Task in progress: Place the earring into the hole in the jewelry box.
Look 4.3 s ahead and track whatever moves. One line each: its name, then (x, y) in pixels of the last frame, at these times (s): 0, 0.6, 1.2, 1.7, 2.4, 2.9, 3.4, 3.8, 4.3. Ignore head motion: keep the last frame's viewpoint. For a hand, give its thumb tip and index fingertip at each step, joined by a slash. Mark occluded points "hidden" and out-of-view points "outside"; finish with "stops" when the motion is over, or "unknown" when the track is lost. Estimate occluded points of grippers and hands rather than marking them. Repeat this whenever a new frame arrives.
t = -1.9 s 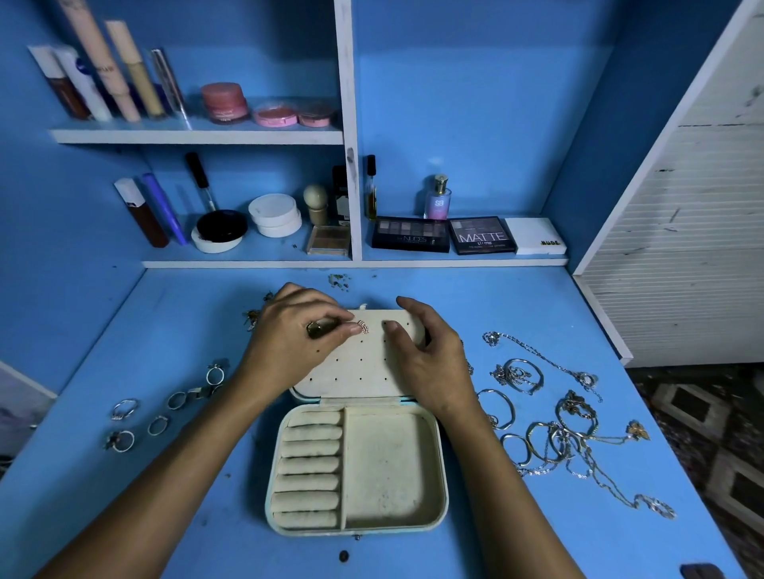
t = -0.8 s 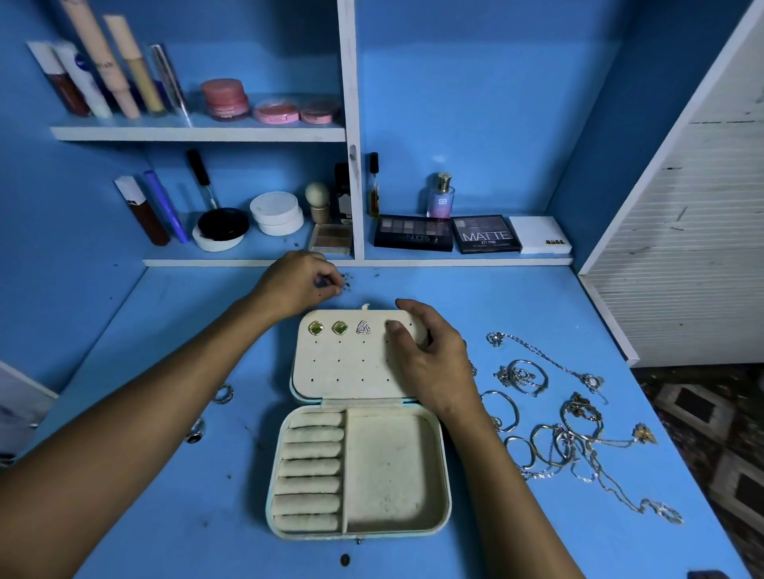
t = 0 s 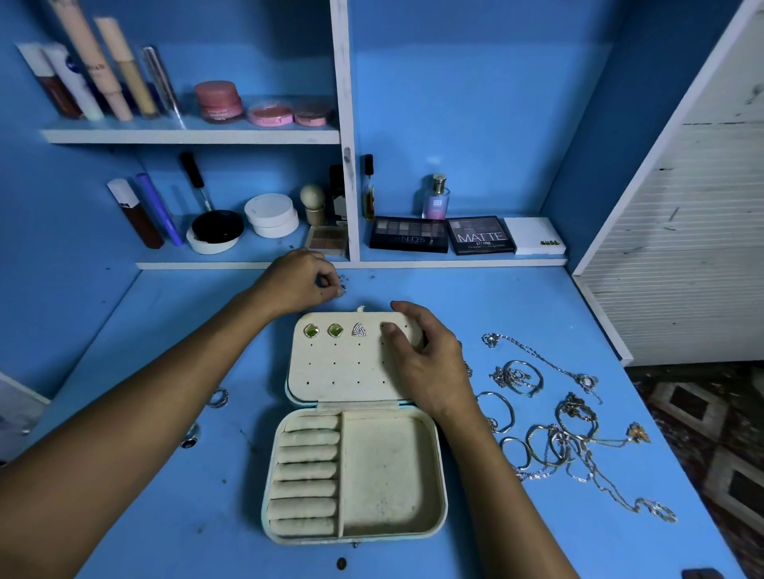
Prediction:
cream perforated earring panel of jewelry box: (353, 357) (353, 357) (353, 356) (351, 354) (348, 406) (348, 426) stops
silver triangular stud earring: (358, 330) (358, 330) (358, 330) (357, 326) (355, 408) (359, 431) (358, 436) stops
tiny earring back: hidden hidden hidden (302, 268) (311, 307) (327, 370) (341, 399) (352, 406) (345, 413)
left hand: (341, 295)/(335, 293) (325, 284)/(325, 283) (297, 290)/(306, 282) (294, 272)/(300, 269) (305, 313)/(308, 305) (327, 378)/(329, 366) (341, 407)/(343, 395) (347, 412)/(356, 401) (346, 421)/(355, 409)
right hand: (390, 322)/(389, 306) (383, 321)/(391, 308) (356, 321)/(389, 306) (353, 329)/(391, 303) (367, 408)/(393, 380) (374, 436)/(389, 427) stops

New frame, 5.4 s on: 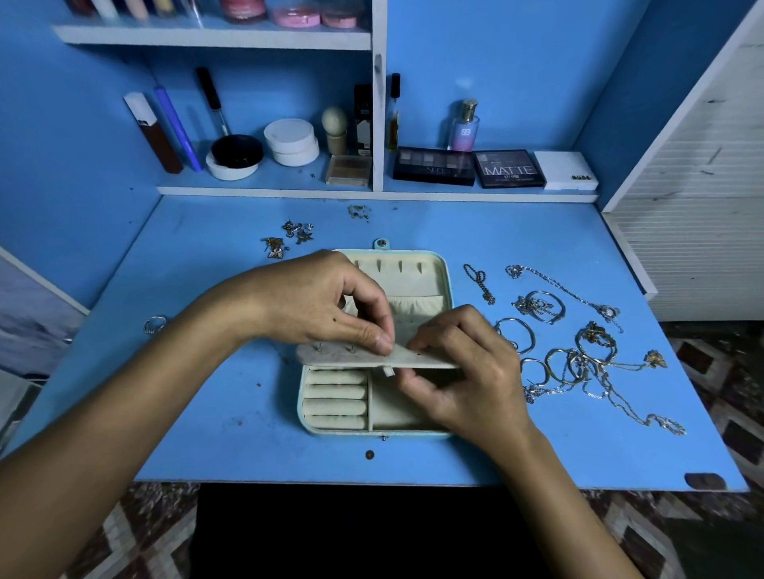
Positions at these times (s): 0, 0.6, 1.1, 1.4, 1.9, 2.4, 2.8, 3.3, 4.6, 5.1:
cream perforated earring panel of jewelry box: (376, 356) (376, 359) (375, 359) (376, 358) (378, 363) (378, 363) (377, 364) (376, 337) (383, 284) (387, 287)
left hand: (395, 349)/(396, 346) (398, 355)/(401, 354) (397, 351)/(400, 352) (393, 345)/(401, 345) (386, 353)/(393, 359) (389, 352)/(396, 355) (384, 360)/(392, 358) (386, 317)/(395, 322) (325, 261)/(327, 255) (321, 264)/(325, 255)
right hand: (400, 349)/(418, 343) (401, 350)/(418, 345) (401, 350)/(418, 343) (401, 347)/(419, 343) (400, 350)/(417, 343) (399, 350)/(418, 343) (398, 354)/(418, 343) (401, 333)/(415, 328) (409, 256)/(415, 237) (414, 253)/(411, 248)

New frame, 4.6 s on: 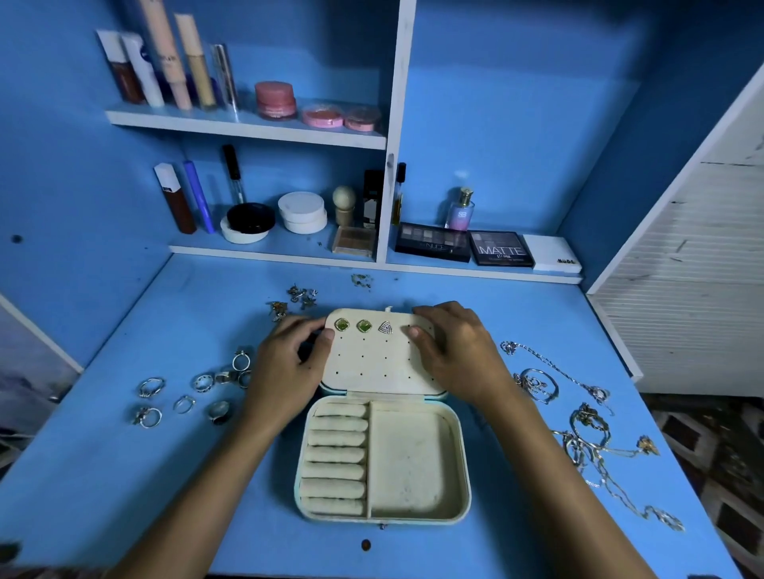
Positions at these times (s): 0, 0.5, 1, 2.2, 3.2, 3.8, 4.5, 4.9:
right hand: (410, 329)/(416, 310) (414, 326)/(411, 320) (403, 294)/(399, 300) (268, 297)/(276, 300) (292, 264)/(291, 269) (390, 273)/(380, 274) (419, 325)/(429, 293) (430, 333)/(438, 318)

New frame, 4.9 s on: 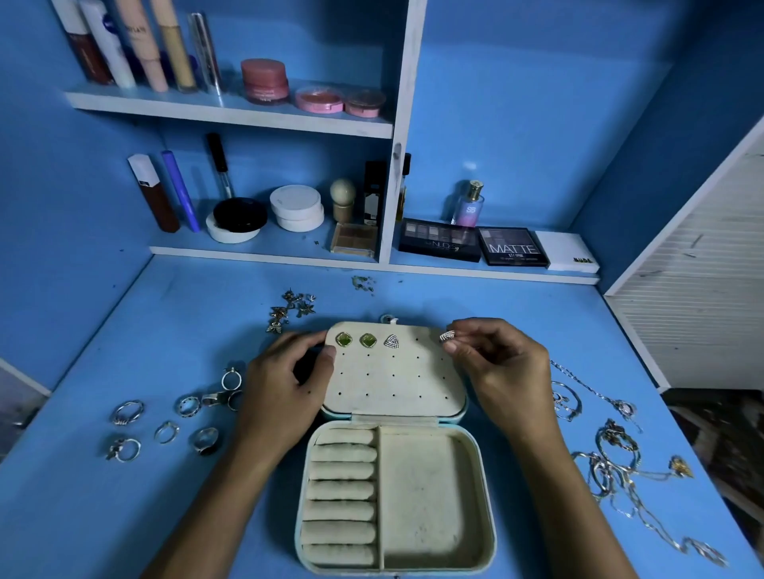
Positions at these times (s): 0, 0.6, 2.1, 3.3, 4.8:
cream perforated earring panel of jewelry box: (393, 370) (393, 370) (390, 367) (384, 368) (378, 363)
silver triangular stud earring: (446, 337) (432, 342) (417, 342) (415, 337) (416, 336)
left hand: (327, 349)/(335, 336) (328, 348)/(335, 335) (327, 346)/(332, 330) (325, 339)/(334, 333) (375, 290)/(375, 291)
right hand: (444, 346)/(454, 331) (435, 344)/(434, 336) (423, 341)/(438, 324) (417, 332)/(426, 317) (421, 331)/(429, 316)

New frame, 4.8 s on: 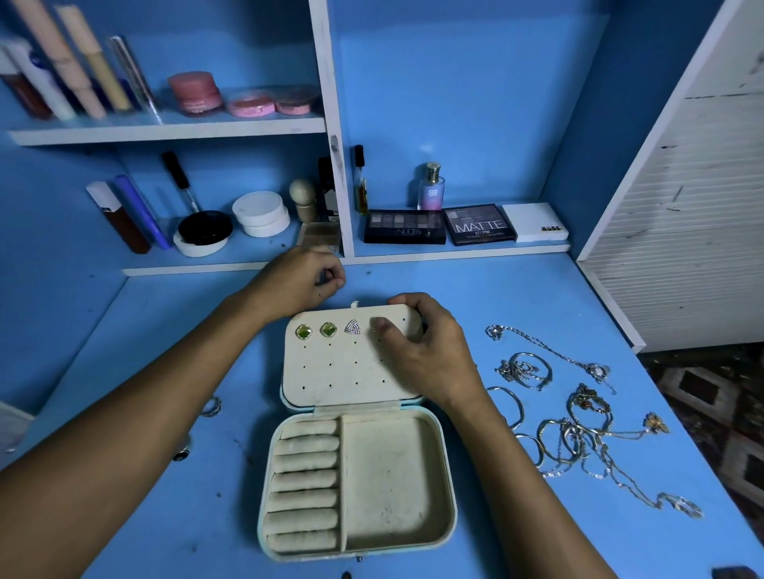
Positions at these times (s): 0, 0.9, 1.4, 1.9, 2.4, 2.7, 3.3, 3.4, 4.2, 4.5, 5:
cream perforated earring panel of jewelry box: (352, 356) (349, 356) (349, 394) (351, 428) (354, 443) (354, 445) (355, 446) (354, 446) (353, 448) stops
silver triangular stud earring: (375, 324) (380, 322) (388, 382) (394, 419) (395, 427) (395, 429) (395, 432) (394, 432) hidden hidden hidden
tiny earring back: hidden (335, 254) (342, 282) (363, 351) (387, 415) (389, 427) (393, 437) (392, 438) (388, 440) hidden hidden
left hand: (339, 284)/(340, 285) (332, 253)/(331, 256) (336, 282)/(338, 285) (359, 353)/(359, 355) (383, 417)/(386, 420) (385, 428)/(390, 430) (390, 435)/(398, 438) (393, 437)/(398, 437) (387, 439)/(398, 446) (380, 450)/(394, 454) (380, 453)/(394, 454)
right hand: (376, 318)/(389, 303) (379, 330)/(392, 304) (386, 395)/(400, 362) (399, 433)/(409, 419) (404, 440)/(416, 424) stops

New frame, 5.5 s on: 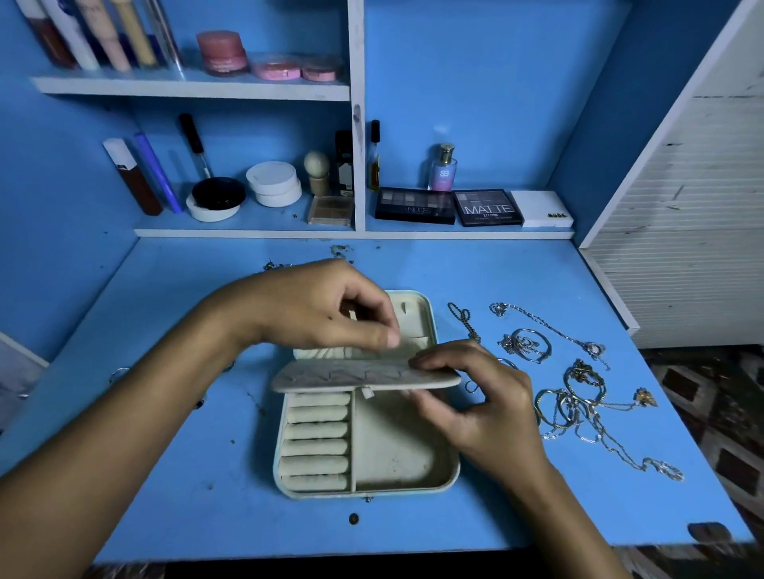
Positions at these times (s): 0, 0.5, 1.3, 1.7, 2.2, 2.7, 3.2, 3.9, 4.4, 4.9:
cream perforated earring panel of jewelry box: (365, 376) (364, 328) stops
small silver stud earring: hidden hidden (283, 275) (283, 275) (283, 275) (283, 275) (281, 273) (348, 249) (403, 262) (427, 280)
left hand: (402, 344)/(398, 348) (289, 257)/(309, 268) (300, 312)/(304, 305) (301, 315)/(305, 308) (302, 314)/(304, 308) (299, 309)/(305, 306) (300, 313)/(304, 306) stops
right hand: (411, 378)/(423, 364) (398, 322)/(423, 290) (410, 279)/(410, 286) (422, 282)/(412, 299) (345, 241)/(339, 250) (296, 267)/(292, 267) (289, 268)/(286, 268) (356, 251)/(350, 253) (403, 270)/(401, 266) (424, 287)/(434, 283)

